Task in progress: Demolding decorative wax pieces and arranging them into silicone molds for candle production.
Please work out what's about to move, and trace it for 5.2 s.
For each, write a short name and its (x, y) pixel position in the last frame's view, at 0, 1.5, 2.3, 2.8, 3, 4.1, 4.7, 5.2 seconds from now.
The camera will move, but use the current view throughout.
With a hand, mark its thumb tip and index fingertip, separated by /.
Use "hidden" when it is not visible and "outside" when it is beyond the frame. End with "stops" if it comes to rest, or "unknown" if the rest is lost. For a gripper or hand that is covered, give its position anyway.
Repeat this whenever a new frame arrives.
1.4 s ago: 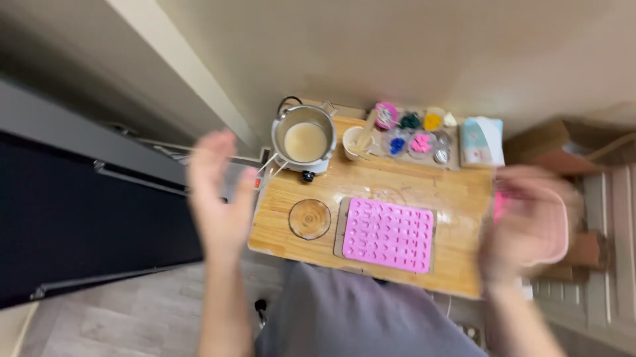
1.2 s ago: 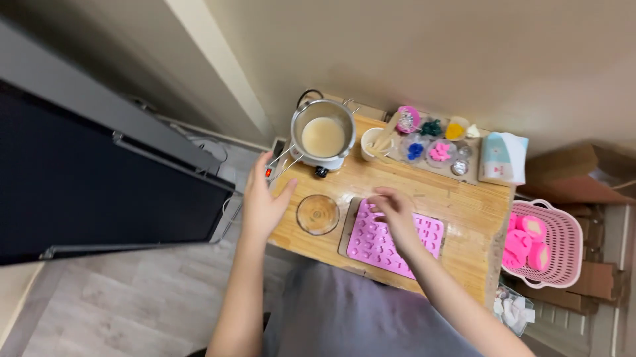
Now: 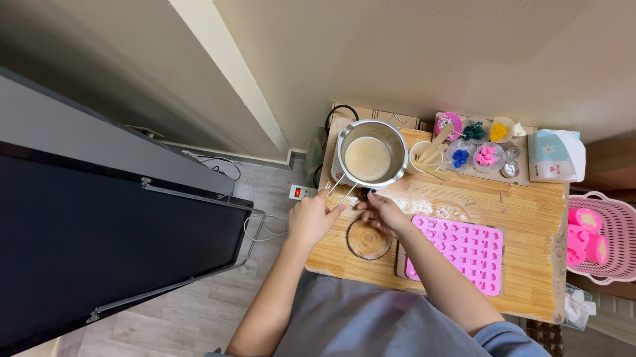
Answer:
small pink oval silicone mold: (586, 220) (586, 220) (586, 220) (586, 220) (586, 220) (573, 215) (603, 213) (518, 208)
cream coral-shaped wax piece: (588, 219) (588, 219) (588, 219) (588, 219) (588, 219) (574, 215) (607, 214) (518, 208)
left hand: (344, 206)/(331, 197) (344, 207)/(332, 198) (346, 209)/(331, 203) (389, 207)/(374, 172) (467, 220)/(461, 181) (558, 249)/(544, 212) (555, 231)/(538, 206) (466, 200)/(468, 203)
right hand: (370, 192)/(365, 202) (371, 196)/(366, 202) (370, 194)/(369, 203) (418, 219)/(410, 213) (484, 226)/(475, 219) (549, 219)/(572, 214) (567, 224)/(589, 202) (502, 229)/(516, 183)

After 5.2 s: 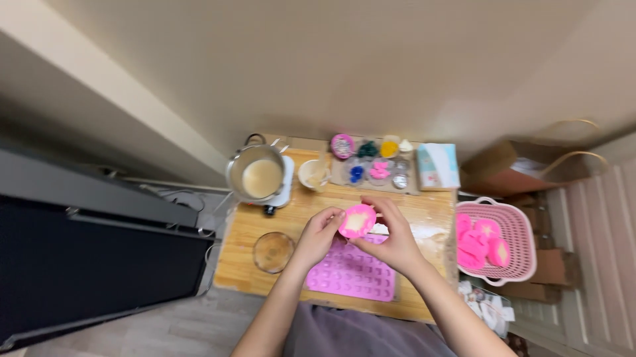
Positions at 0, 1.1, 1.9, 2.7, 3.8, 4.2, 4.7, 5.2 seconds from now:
small pink oval silicone mold: (358, 221) (259, 216) (247, 218) (242, 213) (236, 208) (239, 207) (229, 207) (223, 206)
cream coral-shaped wax piece: (357, 221) (265, 217) (256, 220) (253, 214) (251, 210) (254, 207) (246, 209) (242, 208)
left hand: (342, 216)/(348, 219) (265, 217)/(277, 218) (261, 210)/(273, 211) (251, 201)/(270, 204) (248, 191)/(260, 203) (246, 192)/(267, 200) (234, 194)/(235, 187) (257, 223)/(241, 191)
right hand: (354, 241)/(363, 198) (302, 219)/(295, 212) (288, 215)/(284, 212) (289, 203)/(276, 201) (288, 202)/(274, 213) (290, 198)/(273, 211) (295, 201)/(284, 217) (289, 205)/(285, 223)

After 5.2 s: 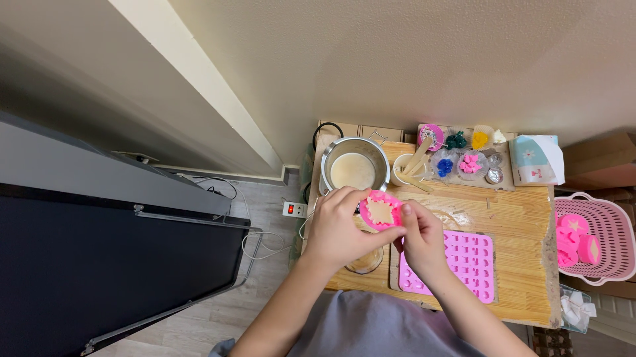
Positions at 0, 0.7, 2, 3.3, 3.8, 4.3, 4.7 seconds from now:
small pink oval silicone mold: (382, 211) (379, 214) (378, 175) (379, 178) (381, 187) (383, 194) (381, 194)
cream coral-shaped wax piece: (380, 211) (373, 214) (354, 162) hidden (346, 167) stops
left hand: (400, 228)/(372, 192) (389, 225)/(370, 204) (357, 172)/(356, 157) (365, 170)/(366, 164) (364, 174)/(373, 174) (367, 175)/(375, 180) (367, 182)/(377, 178)
right hand: (408, 206)/(398, 225) (397, 209)/(388, 226) (392, 169)/(385, 186) (392, 179)/(384, 182) (388, 178)/(378, 178) (383, 182)/(381, 168) (387, 176)/(384, 168)

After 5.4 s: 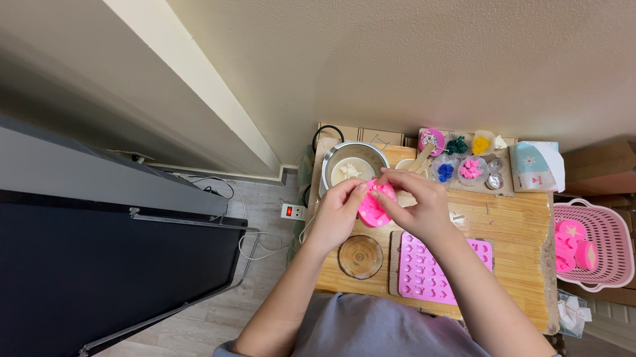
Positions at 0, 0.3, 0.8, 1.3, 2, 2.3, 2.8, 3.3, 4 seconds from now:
small pink oval silicone mold: (376, 203) (372, 203) (356, 192) (337, 185) (362, 178) (372, 178) (375, 177) (373, 174) (374, 170)
left hand: (364, 186)/(375, 188) (362, 187)/(371, 190) (350, 175)/(352, 179) (325, 173)/(333, 172) (352, 177)/(347, 161) (361, 174)/(359, 163) (365, 176)/(362, 170) (363, 171)/(357, 173) (357, 166)/(356, 160)
right hand: (377, 192)/(384, 173) (375, 190)/(380, 171) (361, 181)/(365, 166) (361, 176)/(366, 172) (364, 188)/(361, 175) (369, 189)/(368, 176) (372, 189)/(371, 177) (370, 186)/(370, 175) (378, 178)/(374, 166)

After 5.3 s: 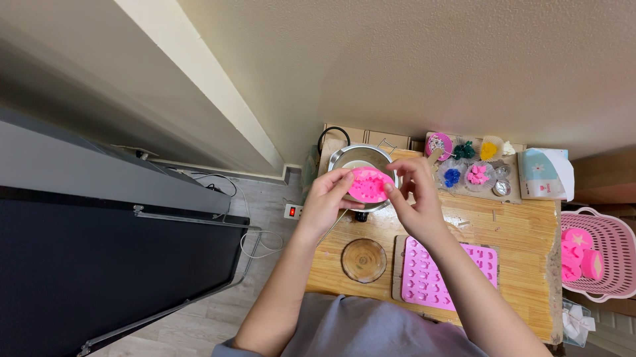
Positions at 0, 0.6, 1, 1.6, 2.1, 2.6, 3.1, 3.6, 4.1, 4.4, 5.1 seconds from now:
small pink oval silicone mold: (370, 184) (370, 185) (371, 189) (363, 192) (345, 188) (345, 195) (377, 206) (472, 235) (486, 229) (496, 230) (505, 232)
larger pink oval silicone mold with shell-shaped wax: (592, 264) (592, 264) (592, 264) (592, 264) (592, 264) (592, 264) (592, 264) (592, 264) (592, 264) (592, 264) (576, 268)
left hand: (350, 173)/(362, 174) (356, 174)/(368, 177) (360, 176)/(368, 181) (357, 182)/(355, 191) (327, 178)/(336, 179) (326, 183)/(336, 184) (354, 194)/(365, 193) (417, 236)/(413, 219) (428, 257)/(420, 241) (441, 261)/(432, 246) (498, 273)/(488, 255)
right hand: (385, 186)/(387, 169) (385, 184)/(378, 173) (374, 182)/(378, 173) (367, 185)/(370, 177) (377, 175)/(377, 171) (375, 184)/(374, 184) (385, 229)/(396, 191) (460, 247)/(473, 223) (476, 238)/(480, 215) (483, 241)/(496, 213) (572, 284)/(579, 252)

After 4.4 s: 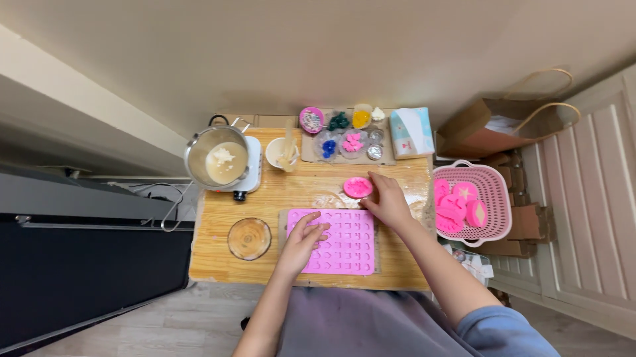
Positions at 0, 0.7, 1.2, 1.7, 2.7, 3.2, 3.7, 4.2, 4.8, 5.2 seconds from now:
larger pink oval silicone mold with shell-shaped wax: (476, 213) (475, 213) (466, 199) (380, 211) (289, 215) (277, 220) (285, 215) (272, 205) (273, 203) (257, 203)
left hand: (320, 226)/(320, 214) (374, 228)/(372, 213) (380, 219)/(378, 206) (363, 209)/(367, 204) (265, 206)/(281, 200) (256, 200)/(269, 206) (255, 197)/(270, 201) (245, 195)/(260, 197) stops
right hand: (365, 201)/(371, 173) (473, 228)/(477, 197) (454, 216)/(473, 179) (377, 229)/(381, 186) (308, 197)/(296, 214) (292, 202)/(292, 218) (308, 189)/(291, 203) (299, 200)/(288, 203) (294, 196)/(284, 192) (275, 203)/(250, 177)

